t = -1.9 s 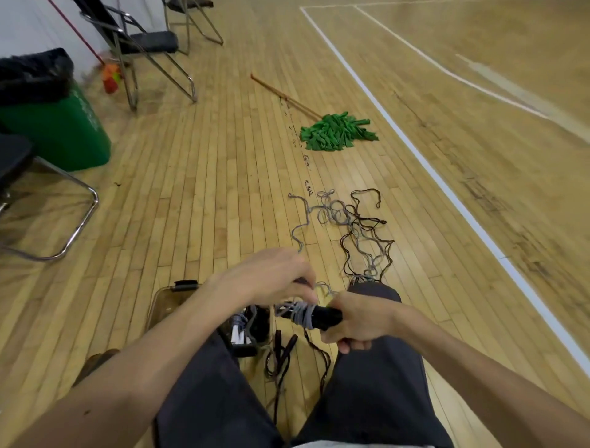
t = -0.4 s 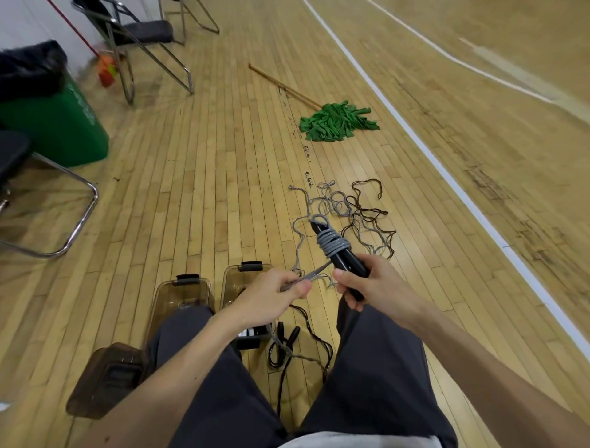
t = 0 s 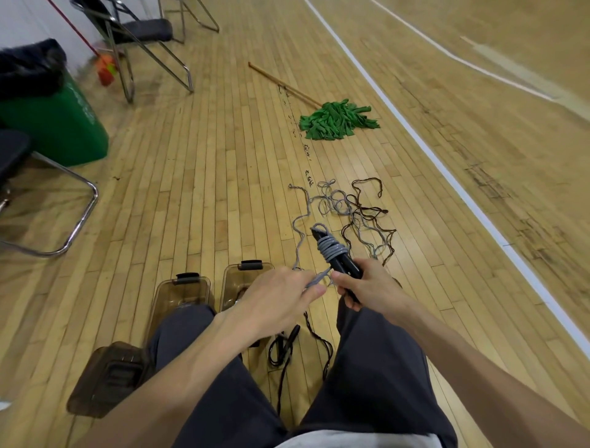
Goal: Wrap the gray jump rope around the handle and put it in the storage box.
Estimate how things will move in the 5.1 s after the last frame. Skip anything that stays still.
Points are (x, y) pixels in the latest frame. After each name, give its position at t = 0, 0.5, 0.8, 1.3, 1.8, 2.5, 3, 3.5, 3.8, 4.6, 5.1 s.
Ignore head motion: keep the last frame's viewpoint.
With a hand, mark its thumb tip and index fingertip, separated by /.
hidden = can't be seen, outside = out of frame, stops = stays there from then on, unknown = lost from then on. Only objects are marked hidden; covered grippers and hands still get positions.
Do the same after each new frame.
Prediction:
gray jump rope with black handles: (335, 251) (308, 302) (302, 314) (310, 263) (338, 244) (332, 261) (308, 304) (293, 335) (286, 303) (321, 279) (328, 298)
left hand: (326, 281)/(312, 293) (331, 287)/(318, 282) (334, 284)/(329, 282) (311, 264)/(312, 277) (312, 287)/(310, 306) (320, 280)/(316, 283) (332, 288)/(326, 277) (321, 305)/(320, 303) (309, 302)/(306, 306) (327, 301)/(316, 330) (322, 309)/(304, 317)
right hand: (330, 273)/(335, 278) (315, 321)/(326, 325) (315, 341)/(329, 344) (315, 306)/(309, 296) (331, 279)/(329, 275) (330, 289)/(336, 290) (317, 333)/(328, 335) (314, 364)/(328, 361) (301, 336)/(300, 330) (325, 303)/(332, 307) (328, 319)/(335, 324)

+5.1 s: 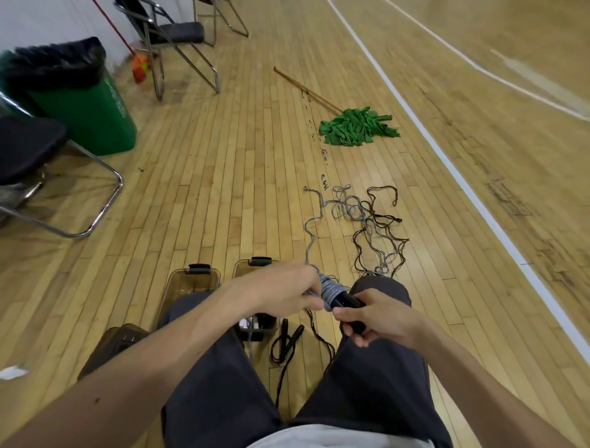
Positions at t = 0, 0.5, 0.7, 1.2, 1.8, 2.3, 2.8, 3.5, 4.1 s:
gray jump rope with black handles: (333, 293) (311, 326) (307, 332) (308, 315) (347, 267) (342, 289) (324, 319) (314, 331) (331, 270)
left hand: (326, 302)/(307, 308) (348, 306)/(339, 309) (345, 306)/(330, 311) (332, 307)/(319, 321) (334, 294)/(323, 327) (328, 296)/(314, 302) (345, 302)/(343, 296) (348, 300)/(341, 298) (316, 269)/(318, 282)
right hand: (331, 313)/(337, 319) (322, 354)/(333, 355) (323, 362)/(333, 361) (321, 346)/(330, 353) (349, 292)/(353, 298) (342, 309)/(353, 314) (336, 339)/(352, 343) (329, 354)/(346, 352) (332, 298)/(335, 300)

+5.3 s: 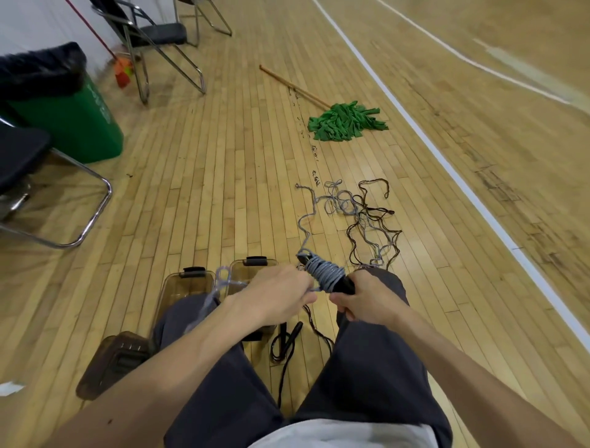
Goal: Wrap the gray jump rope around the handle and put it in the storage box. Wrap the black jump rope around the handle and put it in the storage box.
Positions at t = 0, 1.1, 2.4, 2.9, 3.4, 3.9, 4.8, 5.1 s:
gray jump rope with black handles: (326, 273) (315, 269) (281, 300) (269, 309) (250, 305) (257, 303) (250, 305) (250, 305)
black jump rope: (287, 342) (287, 342) (287, 342) (287, 342) (287, 342) (287, 342) (285, 328) (301, 313)
left hand: (321, 289)/(307, 292) (302, 275)/(304, 287) (273, 284)/(281, 293) (261, 290)/(261, 301) (244, 293)/(243, 297) (255, 287)/(249, 283) (283, 345)/(279, 335) (302, 335)/(297, 313)
right hand: (331, 293)/(337, 298) (321, 296)/(322, 297) (277, 301)/(289, 325) (256, 294)/(261, 301) (243, 297)/(248, 307) (257, 289)/(260, 291) (288, 331)/(287, 330) (295, 311)/(296, 313)

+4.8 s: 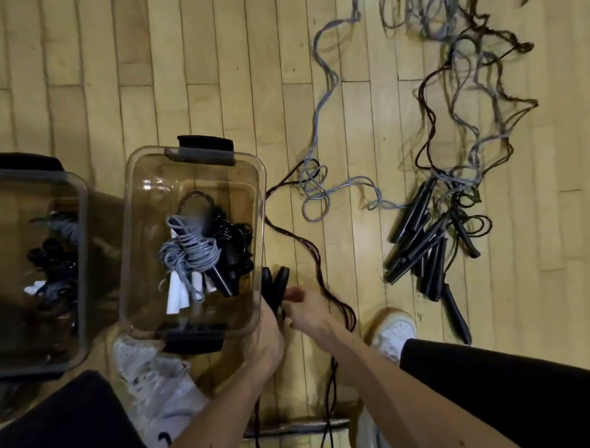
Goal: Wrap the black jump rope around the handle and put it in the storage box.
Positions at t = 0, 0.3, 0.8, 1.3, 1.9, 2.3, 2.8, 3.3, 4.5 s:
black jump rope: (274, 294) (315, 294) hidden hidden hidden hidden hidden hidden hidden
left hand: (268, 317)/(260, 292) (310, 326)/(303, 281) unknown
right hand: (280, 303)/(277, 297) (301, 282)/(304, 291) unknown

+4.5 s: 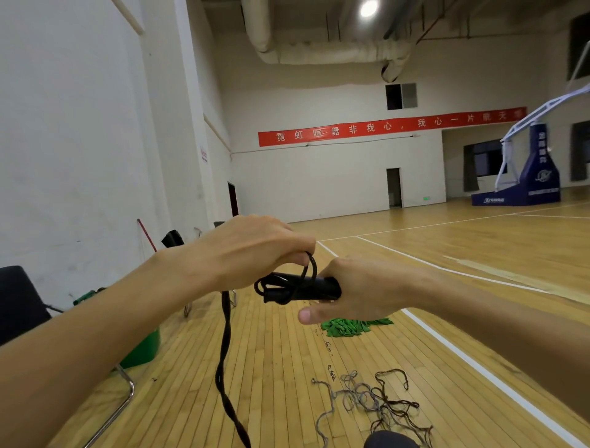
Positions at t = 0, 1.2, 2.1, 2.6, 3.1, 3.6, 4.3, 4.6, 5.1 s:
black jump rope: (302, 288) (326, 215) (287, 272) (280, 261) (289, 229) (323, 195) (340, 230) (313, 262) (295, 269)
left hand: (304, 254)/(307, 257) (294, 251)/(306, 274) (286, 251)/(285, 245) (297, 228)/(295, 233) (297, 209)/(283, 220) (305, 204)/(312, 230) (332, 256)/(316, 263) (323, 221)/(317, 226) (305, 204)/(294, 232)
right hand: (294, 314)/(328, 308) (320, 201)/(332, 246) (281, 267)/(316, 286) (280, 253)/(313, 282) (287, 269)/(306, 268) (310, 224)/(319, 231) (340, 252)/(349, 252) (328, 284)/(340, 283) (311, 294)/(329, 290)

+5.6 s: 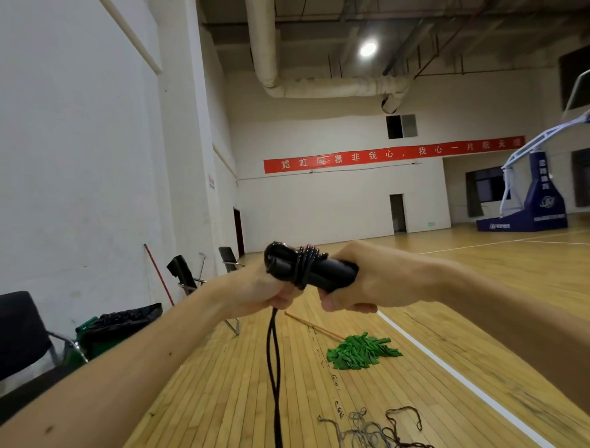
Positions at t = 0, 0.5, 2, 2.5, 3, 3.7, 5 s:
black jump rope: (310, 267) (328, 243) (299, 322) (289, 272) (289, 260) (319, 250) (290, 319)
left hand: (306, 281)/(307, 289) (324, 279)/(323, 314) (311, 277)/(312, 291) unknown
right hand: (322, 302)/(332, 300) (333, 274)/(345, 275) (316, 356)/(344, 349) (303, 319)/(302, 312) (294, 296)/(292, 287) (324, 273)/(334, 266) (310, 350)/(325, 339)

